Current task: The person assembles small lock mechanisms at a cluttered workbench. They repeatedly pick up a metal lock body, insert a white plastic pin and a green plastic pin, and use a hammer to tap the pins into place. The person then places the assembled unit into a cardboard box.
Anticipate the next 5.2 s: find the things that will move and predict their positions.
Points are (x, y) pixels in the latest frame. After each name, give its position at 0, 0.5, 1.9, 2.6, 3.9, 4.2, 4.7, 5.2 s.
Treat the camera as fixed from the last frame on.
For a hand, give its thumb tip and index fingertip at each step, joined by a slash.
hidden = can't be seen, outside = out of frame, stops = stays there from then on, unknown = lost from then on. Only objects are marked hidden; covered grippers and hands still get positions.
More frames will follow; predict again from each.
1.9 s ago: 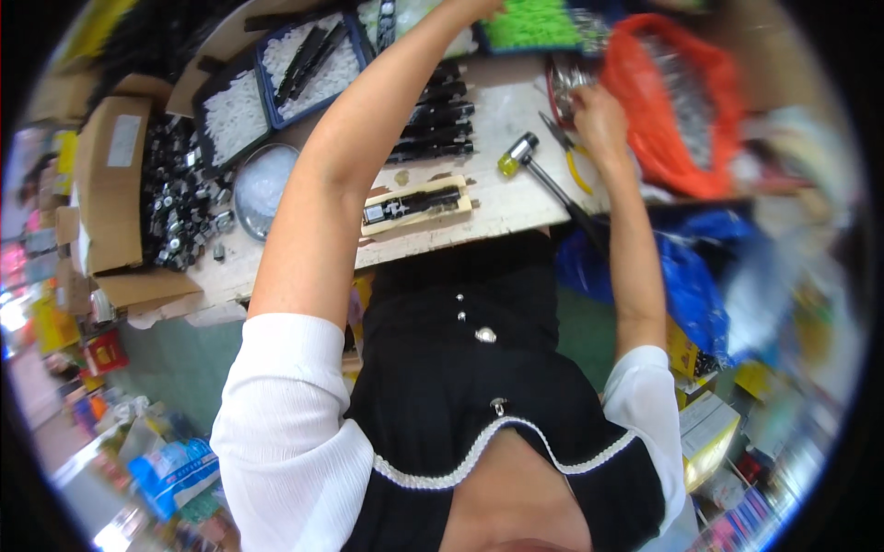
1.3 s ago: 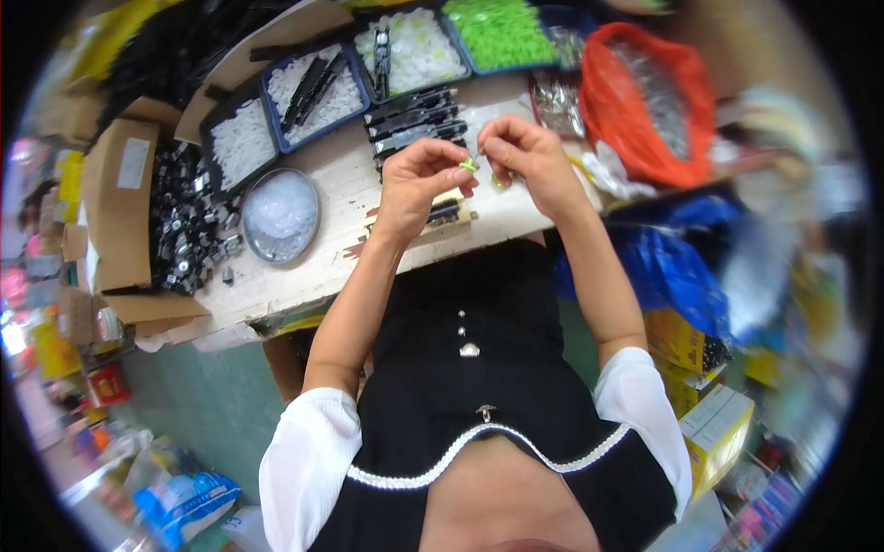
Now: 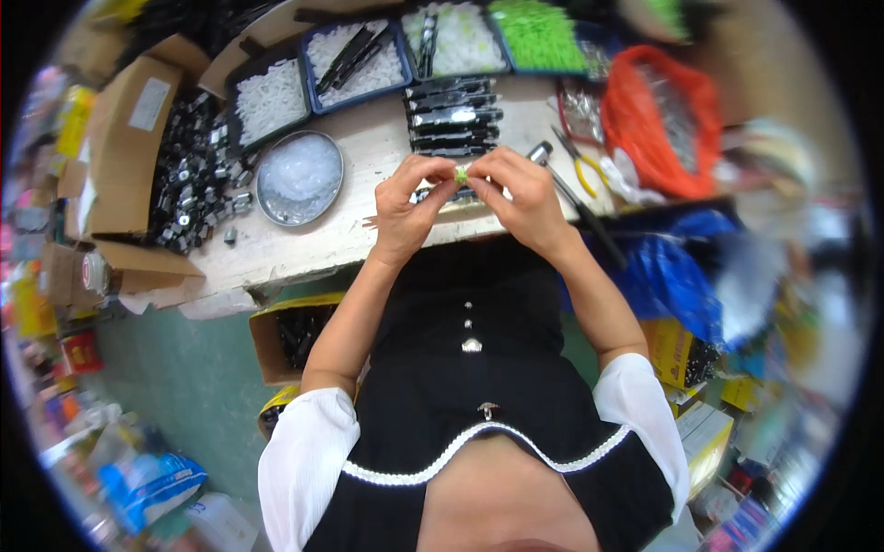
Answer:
green plastic pin: (460, 175) (440, 192) (442, 194) (442, 194) (442, 194) (442, 194) hidden hidden
small metal spring: (466, 174) (445, 190) hidden hidden hidden hidden hidden hidden
white plastic pin: hidden hidden hidden (292, 91) (291, 187) (288, 192) (364, 193) (381, 189)
long metal spring: hidden hidden hidden hidden (655, 101) (576, 140) (404, 186) (399, 188)
left hand: (451, 184)/(451, 167) (432, 204)/(430, 198) (385, 158)/(375, 144) (296, 98)/(291, 89) (299, 194)/(298, 188) (291, 199)/(287, 189) (354, 183)/(357, 178) (369, 184)/(374, 179)
right hand: (474, 182)/(475, 174) (455, 194)/(456, 190) (690, 149)/(697, 136) (689, 158)/(684, 143) (646, 119)/(647, 114) (579, 151)/(580, 135) (426, 192)/(418, 181) (434, 189)/(419, 183)

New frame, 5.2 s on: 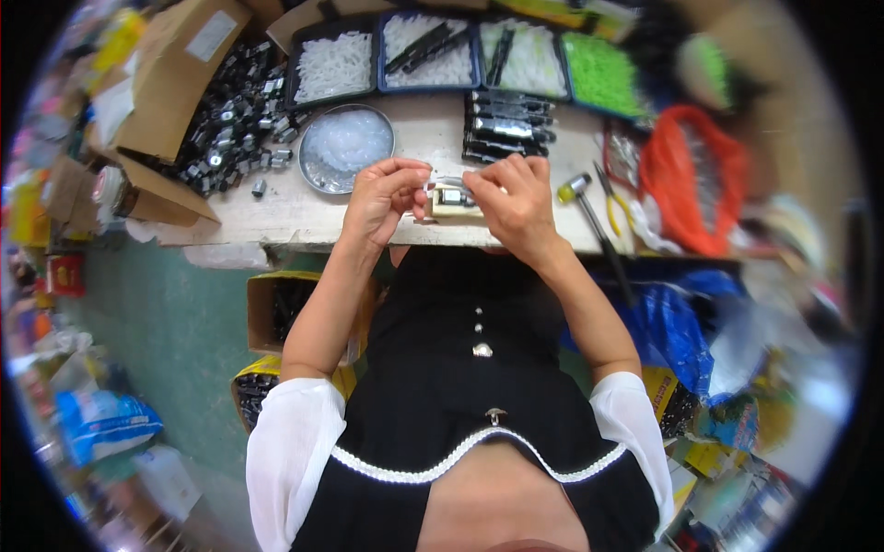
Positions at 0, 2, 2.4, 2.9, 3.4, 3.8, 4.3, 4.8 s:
white plastic pin: (430, 178) (475, 194) hidden hidden hidden hidden hidden hidden
long metal spring: (450, 181) (496, 196) stops
left hand: (421, 170)/(425, 168) (477, 206)/(478, 188) (477, 206)/(478, 189) (476, 206)/(475, 193) (477, 205)/(476, 196) (476, 206)/(478, 199) stops
right hand: (482, 190)/(472, 181) (517, 207)/(516, 197) (514, 206)/(512, 194) (513, 206)/(510, 194) (514, 205)/(511, 193) (519, 204)/(511, 193) (529, 209)/(517, 202) (528, 194)/(517, 190)

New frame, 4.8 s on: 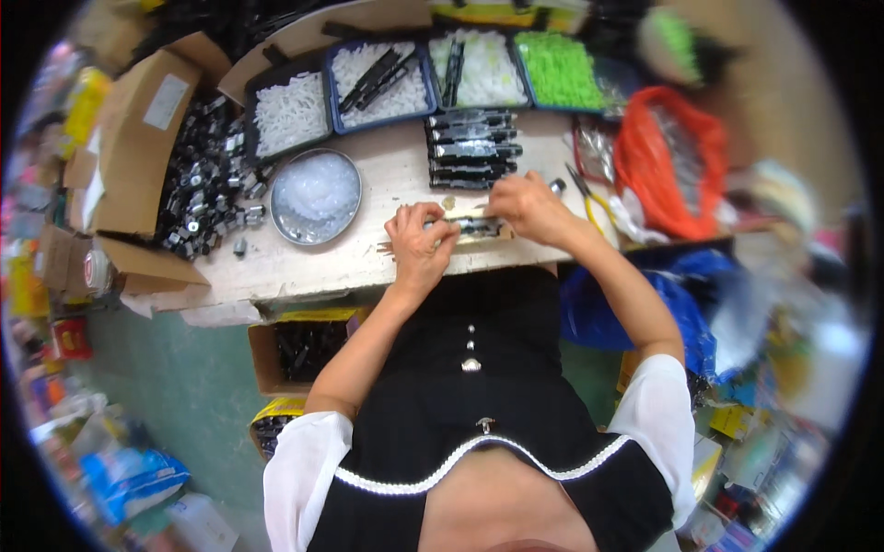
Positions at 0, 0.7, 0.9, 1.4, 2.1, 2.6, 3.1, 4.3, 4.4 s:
yellow-faced hammer: (579, 219) (579, 219) (579, 219) (579, 219) (579, 219) (579, 219) (572, 226) (538, 238) (536, 246)
black lock cover: hidden outside outside (558, 132) (455, 230) (453, 233) (465, 234) stops
left hand: (455, 234)/(454, 230) (457, 237)/(455, 234) (458, 237)/(456, 234) (453, 235)/(451, 227) (406, 242)/(402, 229) (405, 240)/(403, 223) (437, 238)/(458, 222) (426, 229)/(458, 223) (430, 228)/(459, 222)
right hand: (502, 211)/(491, 209) (521, 12)/outside outside (551, 102)/(544, 91) (437, 235)/(427, 216) (439, 236)/(427, 206) (554, 216)/(561, 193) (516, 226)/(523, 220) (512, 231)/(520, 224)

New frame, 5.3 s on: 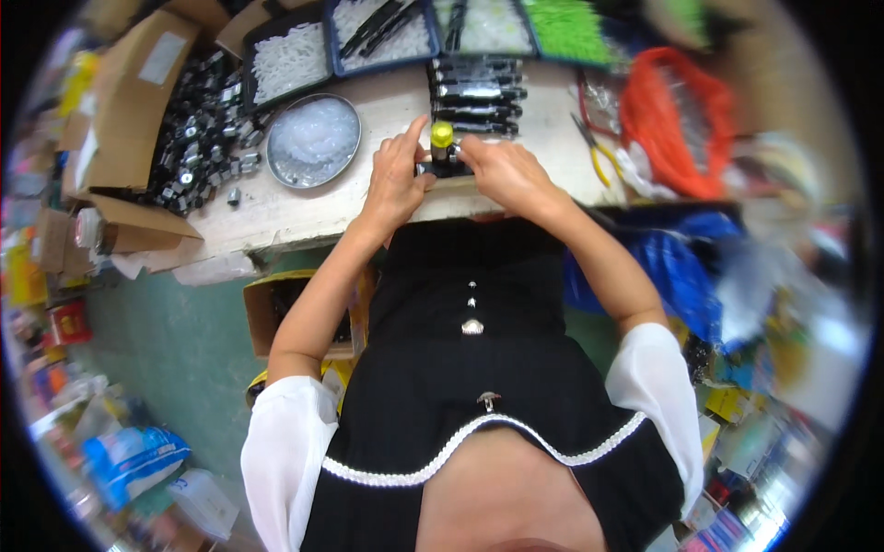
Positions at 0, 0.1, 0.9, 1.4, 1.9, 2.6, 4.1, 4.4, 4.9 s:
yellow-faced hammer: (490, 168) (486, 154) (591, 165) (573, 159) hidden hidden (576, 163) stops
black lock body: (453, 170) (453, 170) (470, 162) (487, 62) (477, 67) stops
black lock cover: (453, 167) (453, 167) (470, 161) (487, 60) (477, 64) stops
black lock body: (456, 23) (456, 23) (456, 23) (456, 23) (453, 34) (483, 92) (446, 167) stops
metal latch head: hidden hidden hidden hidden hidden (229, 199) (416, 167) (424, 166) (422, 175)
left hand: (426, 180)/(425, 121) (420, 183)/(413, 127) (448, 169)/(465, 144) (469, 71)/(481, 54) (418, 86)/(416, 64) (242, 201)/(234, 185) (420, 155)/(416, 156) (429, 160)/(423, 161) (423, 166)/(419, 158)
right hand: (468, 155)/(474, 154) (460, 144)/(465, 143) (574, 149)/(576, 142) (563, 126)/(561, 111) (443, 13)/(458, 8) (475, 93)/(465, 72) (462, 162)/(456, 152) (465, 168)/(456, 159) (477, 160)/(467, 155)

